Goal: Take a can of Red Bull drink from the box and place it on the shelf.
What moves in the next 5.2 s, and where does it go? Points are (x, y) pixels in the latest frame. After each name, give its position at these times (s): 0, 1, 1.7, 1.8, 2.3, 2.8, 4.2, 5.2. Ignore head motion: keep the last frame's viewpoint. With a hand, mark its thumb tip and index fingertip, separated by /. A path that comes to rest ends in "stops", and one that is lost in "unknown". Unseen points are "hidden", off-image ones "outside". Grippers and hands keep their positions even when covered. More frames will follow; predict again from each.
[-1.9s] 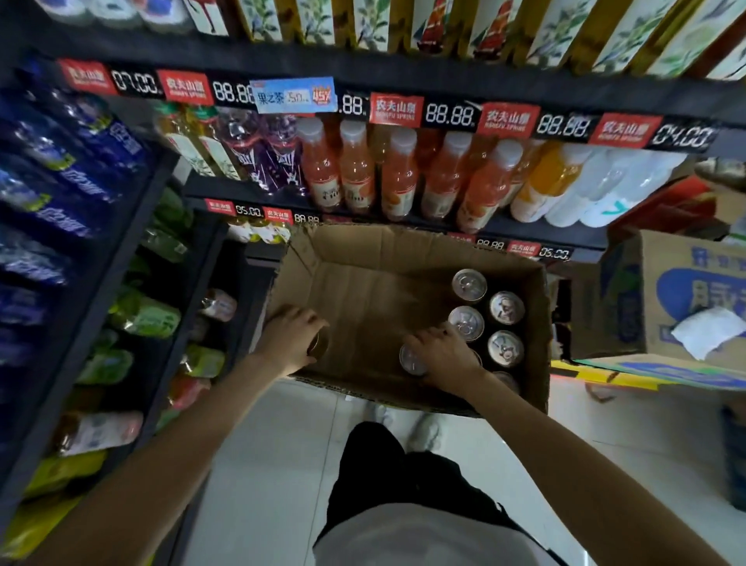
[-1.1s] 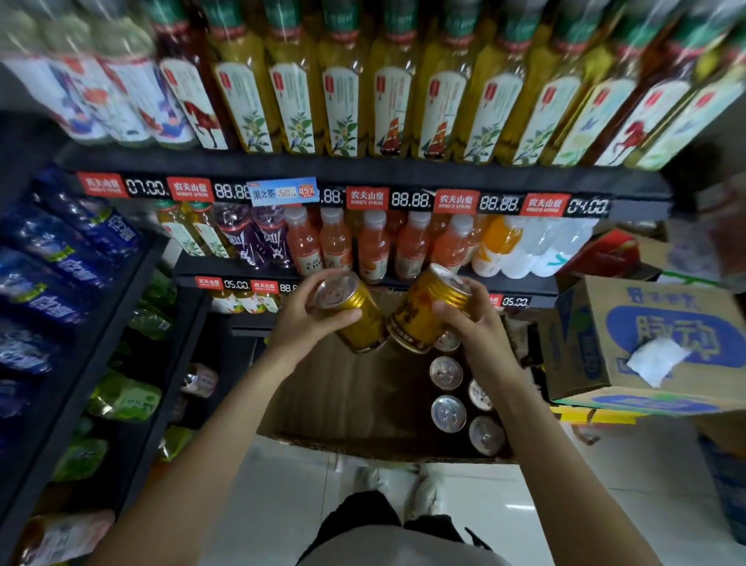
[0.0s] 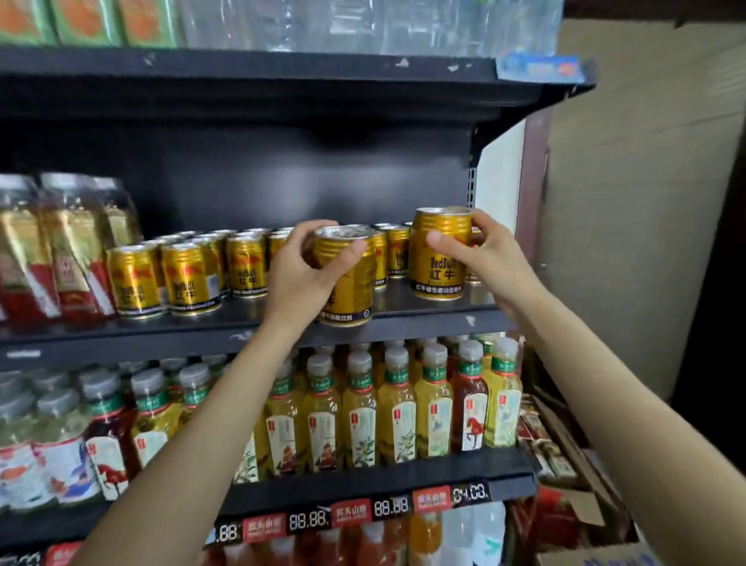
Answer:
gold Red Bull can: (344, 275) (393, 264) (418, 257) (416, 257) (416, 257) (413, 256) stops
gold Red Bull can: (476, 254) (476, 254) (485, 263) (486, 263) (486, 260) (482, 262) (498, 262) (498, 262)
left hand: (364, 243)/(341, 222) (413, 240)/(385, 225) (429, 260)/(430, 220) (428, 266)/(428, 221) (425, 270)/(424, 221) (423, 265)/(421, 219) (498, 256)/(483, 214) outside
right hand: (429, 236)/(441, 212) (431, 243)/(432, 224) (480, 270)/(509, 220) (484, 267)/(511, 219) (464, 270)/(509, 214) (465, 273)/(482, 226) (506, 254)/(533, 207) outside

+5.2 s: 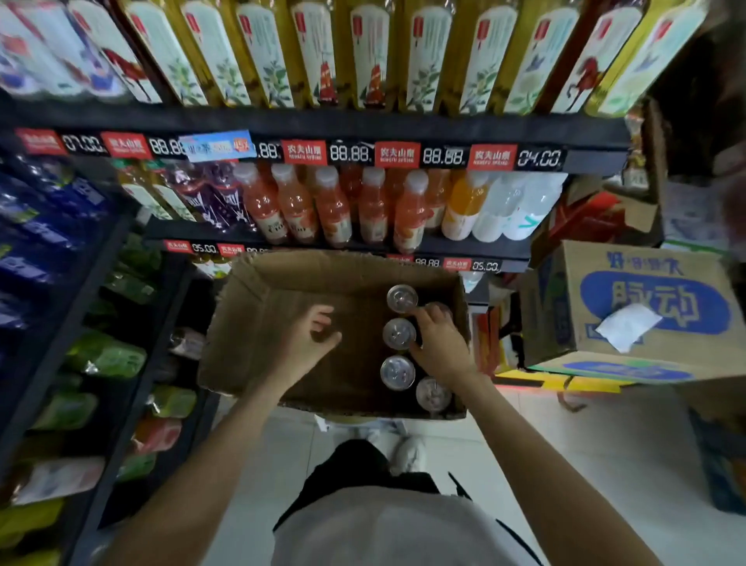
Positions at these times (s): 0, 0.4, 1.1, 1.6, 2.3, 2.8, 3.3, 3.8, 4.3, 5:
gold Red Bull can: (402, 300) (402, 300) (382, 282) (312, 151) outside outside outside outside outside outside
gold Red Bull can: (436, 314) (436, 314) (434, 299) (420, 168) hidden outside outside outside outside outside
left hand: (340, 337)/(335, 313) (384, 318)/(377, 290) (397, 294)/(383, 263) (309, 120)/(303, 90) unknown
right hand: (412, 340)/(410, 307) (416, 342)/(420, 306) (423, 311)/(438, 284) (416, 144)/(432, 112) unknown

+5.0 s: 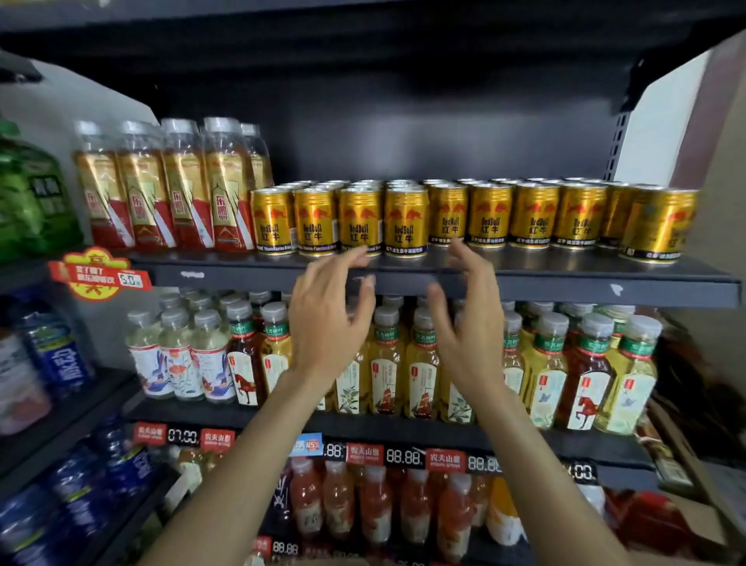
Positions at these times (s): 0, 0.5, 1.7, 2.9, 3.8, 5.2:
gold Red Bull can: outside outside outside (462, 214) (474, 224) (456, 222)
gold Red Bull can: outside outside outside (555, 210) (523, 224) (512, 219)
left hand: (369, 275)/(364, 245) outside/(387, 561) outside (485, 172)/(452, 167) (488, 231)/(473, 178) (467, 359)/(468, 351)
right hand: (434, 279)/(451, 239) outside outside (570, 165)/(556, 162) (517, 231)/(555, 188) (535, 386)/(531, 364)

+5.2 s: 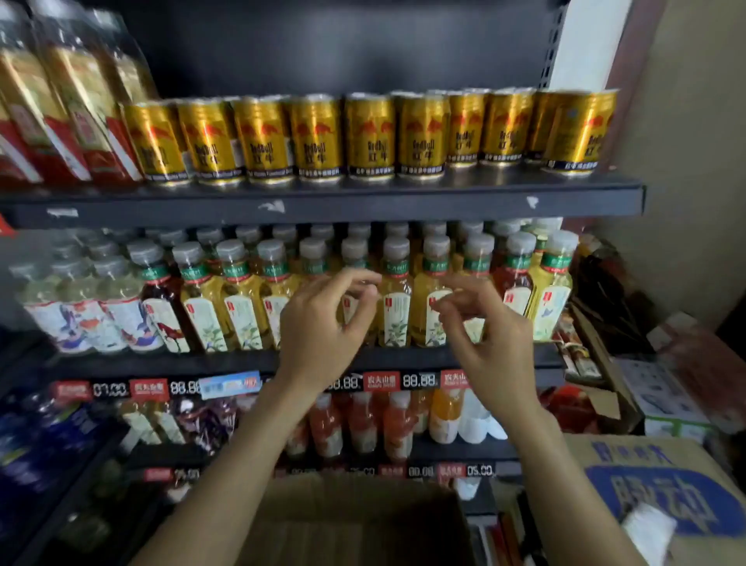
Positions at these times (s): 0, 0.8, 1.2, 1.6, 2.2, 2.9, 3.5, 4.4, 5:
gold Red Bull can: hidden outside outside outside (400, 414) (503, 107) (513, 126) (492, 125) (496, 121)
gold Red Bull can: hidden outside outside outside (483, 425) (575, 135) (558, 134) (533, 127) (534, 127)
left hand: (374, 281)/(379, 273) outside outside outside (405, 385)/(403, 363) (536, 58)/(488, 34) (539, 106)/(485, 62) (487, 153)/(479, 77) (500, 155)/(501, 66)
right hand: (443, 302)/(441, 281) outside outside outside (489, 402)/(487, 377) (580, 80)/(588, 93) (543, 94)/(597, 78) (531, 151)/(568, 115) (565, 150)/(613, 95)

